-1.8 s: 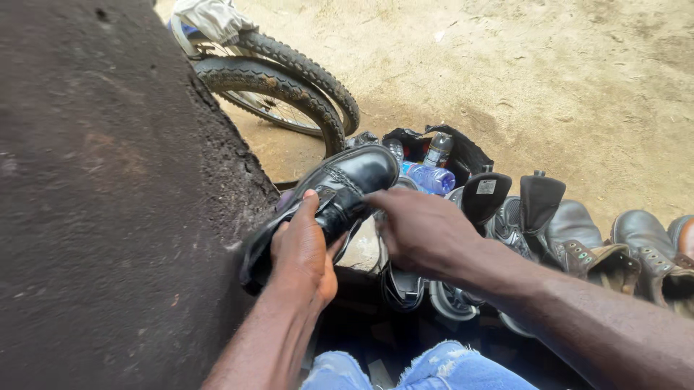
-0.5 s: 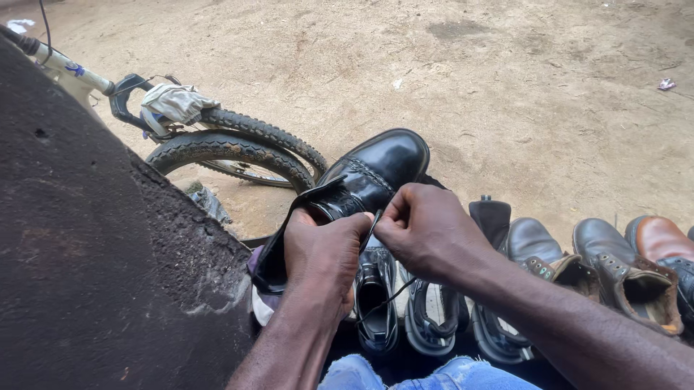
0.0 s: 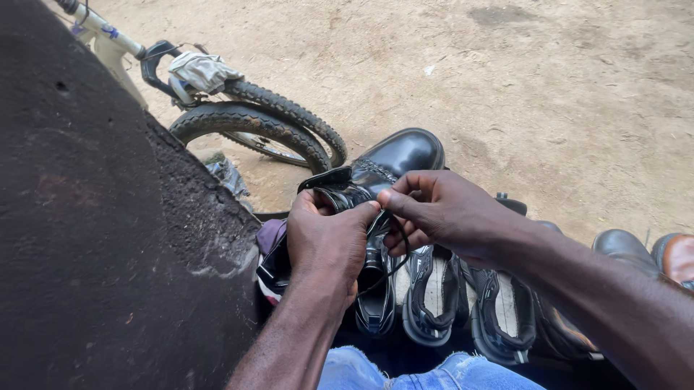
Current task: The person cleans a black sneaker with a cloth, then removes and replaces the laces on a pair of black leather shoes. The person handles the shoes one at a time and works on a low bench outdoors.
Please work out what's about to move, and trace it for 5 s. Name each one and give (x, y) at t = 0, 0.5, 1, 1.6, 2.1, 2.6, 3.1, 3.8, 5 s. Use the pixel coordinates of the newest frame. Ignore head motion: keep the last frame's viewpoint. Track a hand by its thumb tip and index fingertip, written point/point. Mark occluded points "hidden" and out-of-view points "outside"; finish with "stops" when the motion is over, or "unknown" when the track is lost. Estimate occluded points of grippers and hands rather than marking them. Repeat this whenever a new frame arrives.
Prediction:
black leather shoe: (358, 191) (339, 211) (321, 214) (296, 192) (321, 196) (323, 238) (293, 241) (293, 218) (313, 153)
black shoelace: (399, 241) (347, 245) (349, 236) (347, 219) (375, 223) (368, 235) (357, 224) (318, 211) (366, 176)
left hand: (375, 203)/(342, 195) (292, 206)/(324, 208) (312, 197)/(340, 202) (301, 181)/(319, 196) (339, 189)/(347, 213) (343, 231)/(340, 248) (304, 228)/(294, 251) (296, 204)/(287, 222) (305, 140)/(304, 158)
right hand: (384, 196)/(384, 212) (345, 230)/(358, 241) (351, 146)/(351, 149) (349, 207)/(359, 204) (371, 189)/(369, 185) (395, 182)/(392, 190) (432, 129)/(432, 132) (363, 197)/(390, 242) (351, 190)/(349, 199)

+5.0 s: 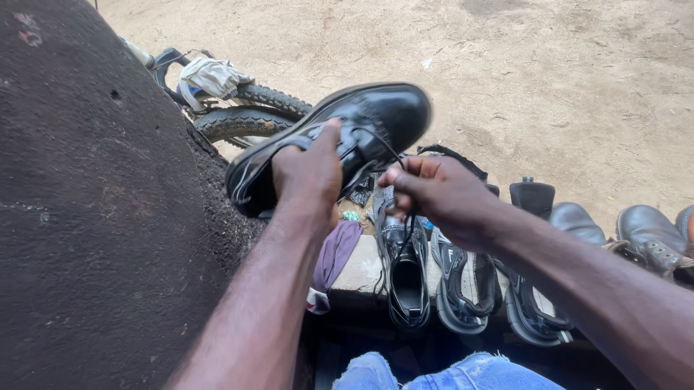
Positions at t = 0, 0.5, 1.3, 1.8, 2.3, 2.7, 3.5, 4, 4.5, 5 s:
black leather shoe: (336, 143) (306, 240) (316, 226) (312, 208) (316, 194) (304, 189) (314, 156) (330, 227) (320, 224) (330, 244)
black shoelace: (395, 160) (399, 154) (369, 189) (358, 214) (374, 215) (386, 206) (365, 187) (390, 184) (422, 189) (455, 181)
left hand: (328, 130)/(325, 149) (284, 233)/(288, 232) (308, 206)/(316, 210) (336, 198)/(333, 214) (346, 201)/(339, 217) (330, 194)/(323, 212) (312, 143)/(308, 161) (321, 196)/(327, 212) (313, 207)/(315, 220) (262, 234)/(278, 237)
right hand: (383, 176)/(378, 187) (478, 96)/(472, 116) (415, 139)/(420, 153) (354, 216)/(362, 204) (384, 181)/(370, 198) (412, 155)/(394, 161) (354, 208)/(370, 200) (408, 152)/(438, 183) (495, 164)/(515, 191) (543, 145)/(551, 157)

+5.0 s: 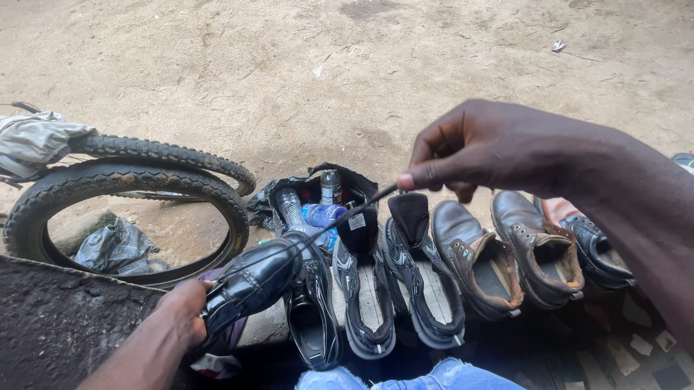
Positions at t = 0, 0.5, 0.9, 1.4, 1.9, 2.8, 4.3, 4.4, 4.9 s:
black leather shoe: (236, 290) (245, 304) (253, 319) stops
black shoelace: (325, 230) (245, 232) (156, 230) (115, 266) (129, 248) (121, 235) (142, 226) (140, 219) (208, 250)
left hand: (147, 298)/(173, 295) (225, 317)/(255, 310) (223, 237)/(179, 209) (81, 174)/(115, 167) (71, 156)/(92, 141) (63, 138)/(64, 128) outside outside outside
right hand: (407, 182)/(422, 189) (264, 189)/(293, 204) (129, 176)/(163, 180) (28, 146)/(51, 103) (50, 131)/(67, 98) (80, 143)/(89, 112) (64, 80)/(77, 85) (59, 58)/(68, 64) (108, 112)/(127, 133)

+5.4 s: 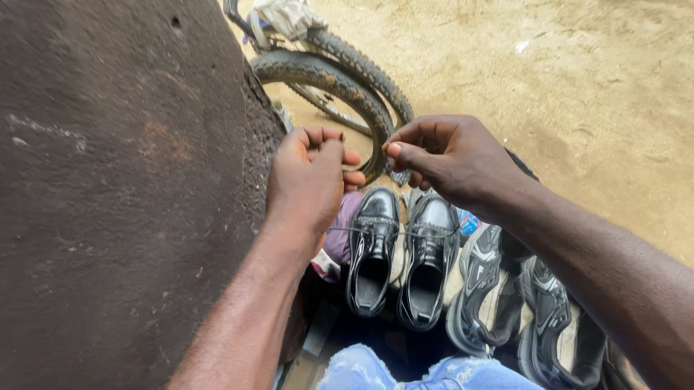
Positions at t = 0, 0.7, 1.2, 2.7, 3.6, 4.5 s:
black leather shoe: (372, 249) (372, 230) (358, 221) (396, 190) (457, 165) (370, 173)
black shoelace: (388, 234) (383, 226) (380, 211) (411, 162) (493, 125) (417, 180)
left hand: (336, 142)/(342, 139) (371, 233)/(348, 225) (355, 224)/(364, 236) (399, 169)/(424, 173) (500, 148)/(508, 153) (377, 155)/(379, 166)
right hand: (392, 149)/(389, 153) (396, 207)/(397, 212) (405, 203)/(405, 208) (435, 208)/(445, 208) (541, 169)/(537, 152) (473, 194)/(476, 225)

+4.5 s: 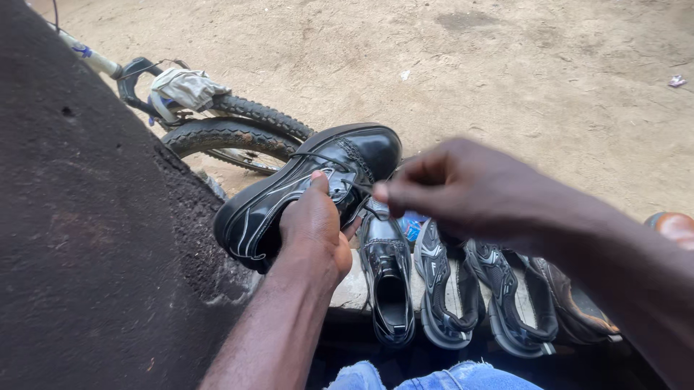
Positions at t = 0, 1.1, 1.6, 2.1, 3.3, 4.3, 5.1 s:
black leather shoe: (314, 193) (326, 217) (343, 175) (363, 190) (348, 241) (364, 240) (376, 244)
black shoelace: (347, 181) (353, 224) (368, 175) (378, 191) (425, 183) (382, 211) (389, 225)
left hand: (316, 176)/(322, 186) (320, 202)/(332, 205) (334, 172)/(361, 178) (355, 183)/(379, 196) (338, 244)/(335, 244) (358, 232)/(357, 232) (374, 226)/(372, 229)
right hand: (393, 179)/(406, 204) (370, 215)/(391, 253) (373, 209)/(392, 182) (408, 143)/(404, 156) (566, 70)/(564, 49) (406, 192)/(404, 181) (391, 232)/(396, 226)

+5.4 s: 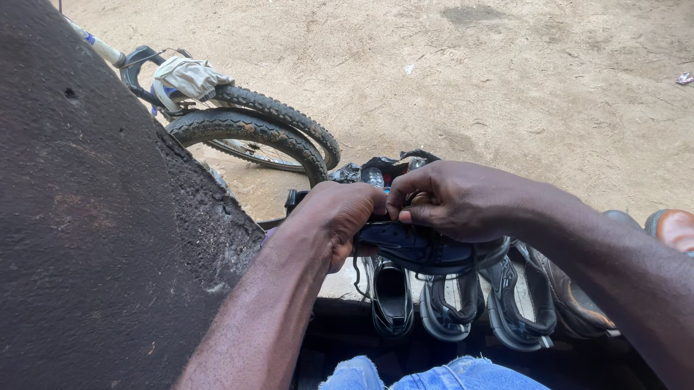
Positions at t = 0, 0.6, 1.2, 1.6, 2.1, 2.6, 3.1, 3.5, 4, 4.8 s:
black leather shoe: (396, 236) (403, 238) (412, 249) (412, 250) (397, 227) (400, 207) (394, 207) (372, 203) (359, 189) (342, 180)
black shoelace: (393, 220) (428, 247) (445, 249) (447, 250) (405, 203) (398, 175) (400, 174) (391, 209) (373, 195) (371, 203)
left hand: (388, 204)/(387, 211) (393, 235)/(395, 205) (404, 225)/(400, 220) (405, 221)/(405, 215) (394, 198)/(391, 195) (399, 185)/(379, 177) (380, 185)/(379, 185) (355, 194)/(366, 196) (318, 171)/(347, 178) (316, 185)/(345, 181)
right hand: (398, 220)/(393, 217) (397, 215)/(397, 217) (410, 219)/(417, 233) (411, 216)/(418, 231) (407, 221)/(401, 210) (406, 201)/(407, 182) (419, 164)/(426, 168) (447, 148)/(450, 163) (462, 176)/(475, 185) (415, 227)/(430, 219)

